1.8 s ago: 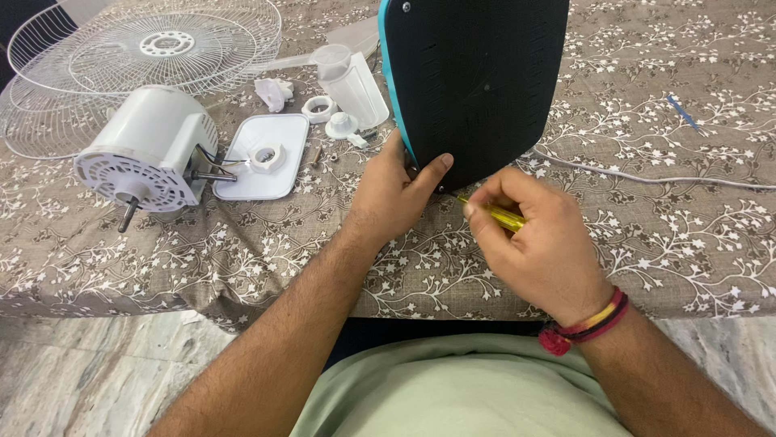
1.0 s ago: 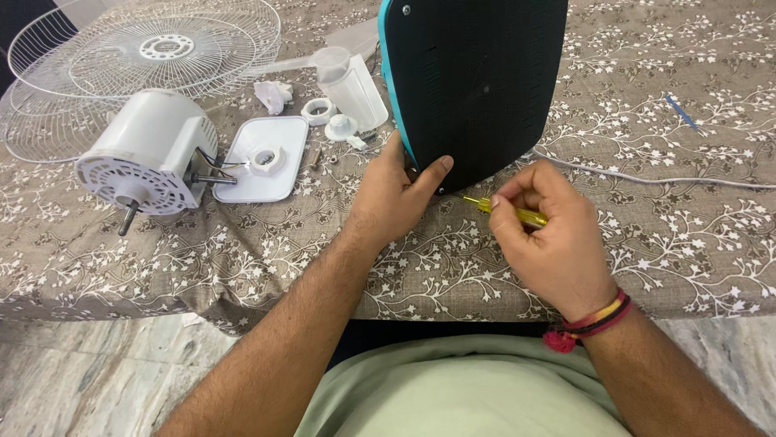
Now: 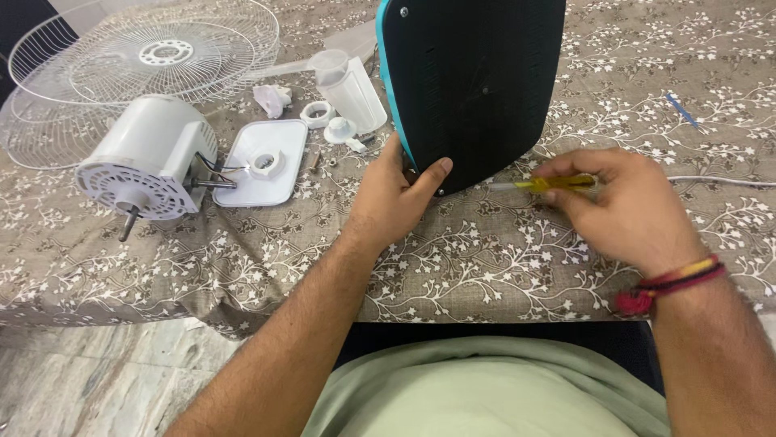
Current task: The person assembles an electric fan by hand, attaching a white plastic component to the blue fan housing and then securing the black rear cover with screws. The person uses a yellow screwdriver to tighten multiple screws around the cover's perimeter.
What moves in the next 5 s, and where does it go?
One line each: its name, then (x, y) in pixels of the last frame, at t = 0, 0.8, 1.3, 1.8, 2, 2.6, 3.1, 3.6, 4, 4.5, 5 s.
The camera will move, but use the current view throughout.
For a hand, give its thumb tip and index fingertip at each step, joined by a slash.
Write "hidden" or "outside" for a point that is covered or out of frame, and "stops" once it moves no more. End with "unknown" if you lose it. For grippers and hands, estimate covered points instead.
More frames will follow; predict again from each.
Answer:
right hand: (553, 194)/(542, 175) (444, 193)/(456, 199) (444, 194)/(450, 201) (441, 197)/(450, 199) (445, 192)/(451, 199) (444, 199)/(448, 195) (443, 197)/(453, 204) (442, 203)/(449, 202) (442, 204)/(448, 200) (443, 198)/(451, 211) (444, 205)/(450, 201)

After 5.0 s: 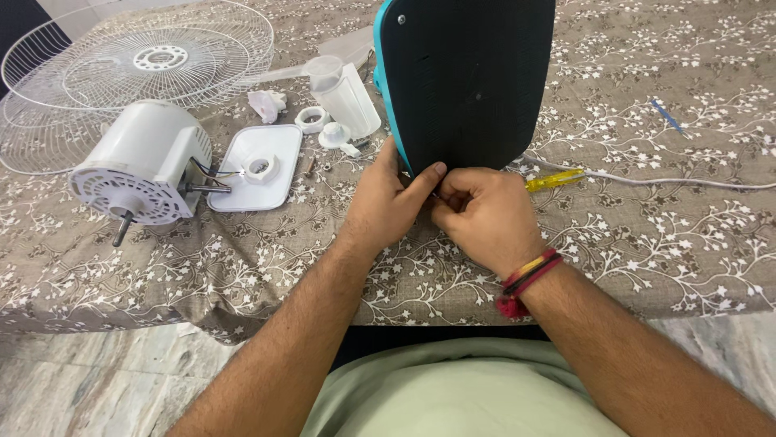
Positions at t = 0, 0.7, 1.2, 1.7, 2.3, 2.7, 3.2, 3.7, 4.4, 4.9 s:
black and teal fan base: (466, 91) (469, 81) (469, 81) (469, 81) (469, 81) (469, 81) (451, 79) (431, 87) (448, 104) (454, 98)
yellow screwdriver: (541, 183) (541, 183) (541, 183) (541, 183) (541, 183) (541, 183) (537, 176) (482, 134) (536, 99) (469, 191)
small silver screw: (401, 19) (401, 19) (401, 19) (401, 19) (401, 19) (401, 19) (370, 33) (340, 142) (381, 174) (407, 195)
left hand: (439, 168)/(420, 143) (411, 152)/(397, 146) (445, 194)/(443, 187) (405, 197)/(406, 192) (263, 166)/(246, 161) (403, 163)/(379, 123) (396, 112)/(355, 42) (402, 151)/(382, 121) (407, 171)/(390, 155) (404, 172)/(386, 143)
right hand: (438, 207)/(444, 202) (442, 190)/(434, 191) (447, 192)/(435, 204) (444, 199)/(442, 206) (439, 204)/(439, 209) (489, 182)/(482, 173) (560, 187)/(557, 174) (504, 162)/(494, 152) (543, 124)/(549, 112) (499, 203)/(476, 193)

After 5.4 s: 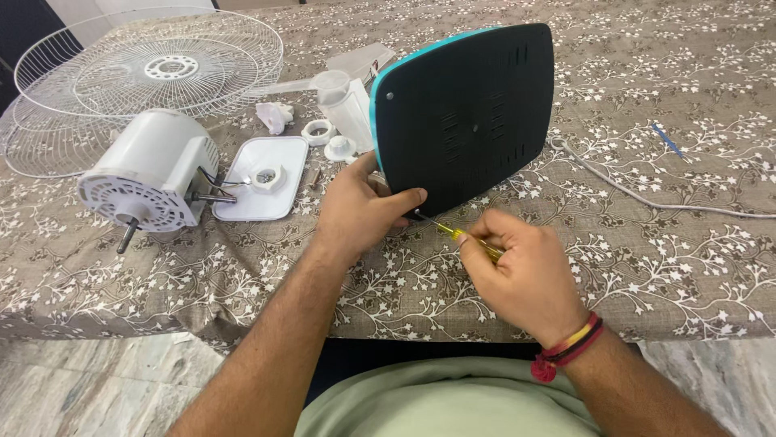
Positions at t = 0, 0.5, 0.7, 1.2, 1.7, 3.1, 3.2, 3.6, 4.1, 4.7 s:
yellow screwdriver: (467, 239) (467, 236) (469, 231) (466, 231) (469, 225) (480, 220) (478, 220) (470, 231) stops
right hand: (468, 241)/(470, 247) (464, 229)/(468, 235) (456, 220)/(463, 227) (450, 232)/(448, 225) (469, 214)/(474, 217) (479, 210)/(480, 212) (476, 209)/(479, 214) (461, 226)/(469, 221) (471, 215)/(470, 221) (462, 224)/(463, 225)

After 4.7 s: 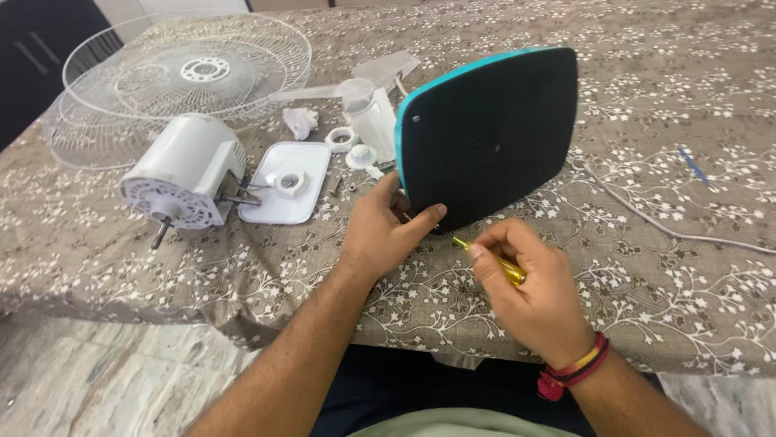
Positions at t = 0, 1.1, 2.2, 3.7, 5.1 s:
black and teal fan base: (487, 140) (484, 141) (476, 152) (485, 141) (488, 144)
small silver screw: (438, 227) (434, 230) (418, 242) (429, 230) (428, 232)

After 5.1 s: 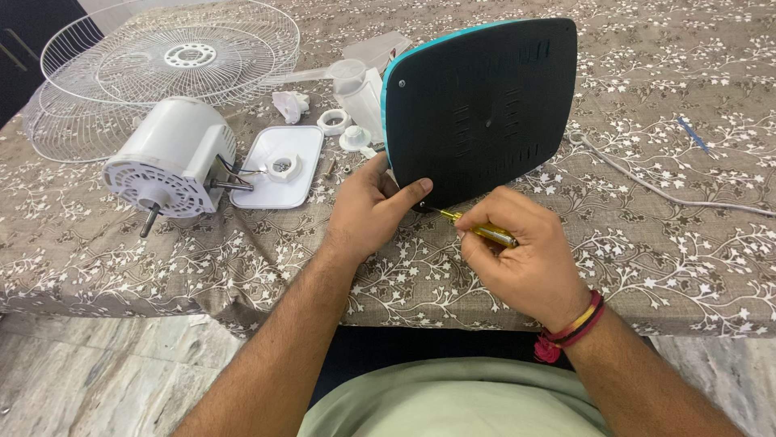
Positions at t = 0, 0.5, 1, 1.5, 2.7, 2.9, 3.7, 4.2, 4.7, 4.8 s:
yellow screwdriver: (470, 225) (467, 230) (471, 222) (470, 229) (471, 225) (469, 226) (470, 225) (583, 194) stops
right hand: (465, 232)/(462, 229) (456, 233)/(465, 229) (455, 218)/(455, 211) (459, 231)/(464, 222) (466, 216)/(473, 216) (463, 227)/(473, 218) (465, 218)/(466, 217) (593, 201)/(584, 184) (447, 213)/(455, 204) (426, 215)/(437, 206)

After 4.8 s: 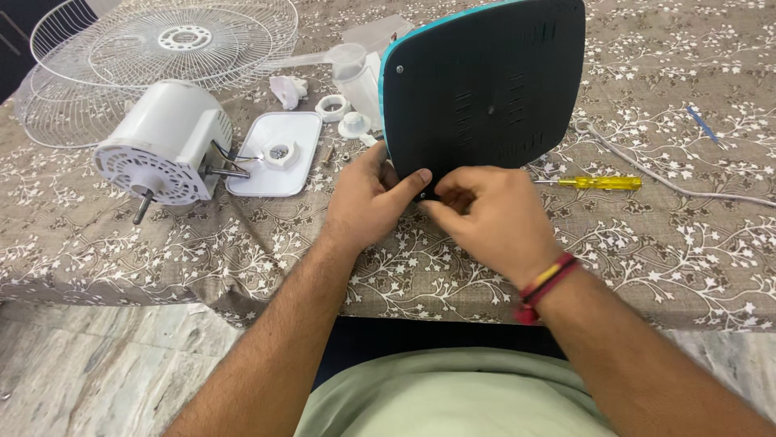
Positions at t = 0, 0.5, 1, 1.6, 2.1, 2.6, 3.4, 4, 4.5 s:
small silver screw: (422, 195) (423, 193) (419, 192) (424, 196) (424, 196) (423, 198) (428, 198) (429, 173) (434, 170)
left hand: (425, 175)/(412, 156) (424, 174)/(410, 164) (421, 167)/(408, 162) (422, 165)/(410, 160) (422, 167)/(410, 156) (422, 168)/(410, 162) (424, 169)/(411, 163) (401, 178)/(407, 160) (425, 177)/(425, 165)
right hand: (428, 205)/(439, 196) (425, 205)/(433, 198) (421, 199)/(430, 199) (464, 187)/(472, 178) (441, 213)/(449, 198) (424, 205)/(432, 200) (428, 207)/(433, 199) (438, 176)/(426, 177) (443, 174)/(427, 179)

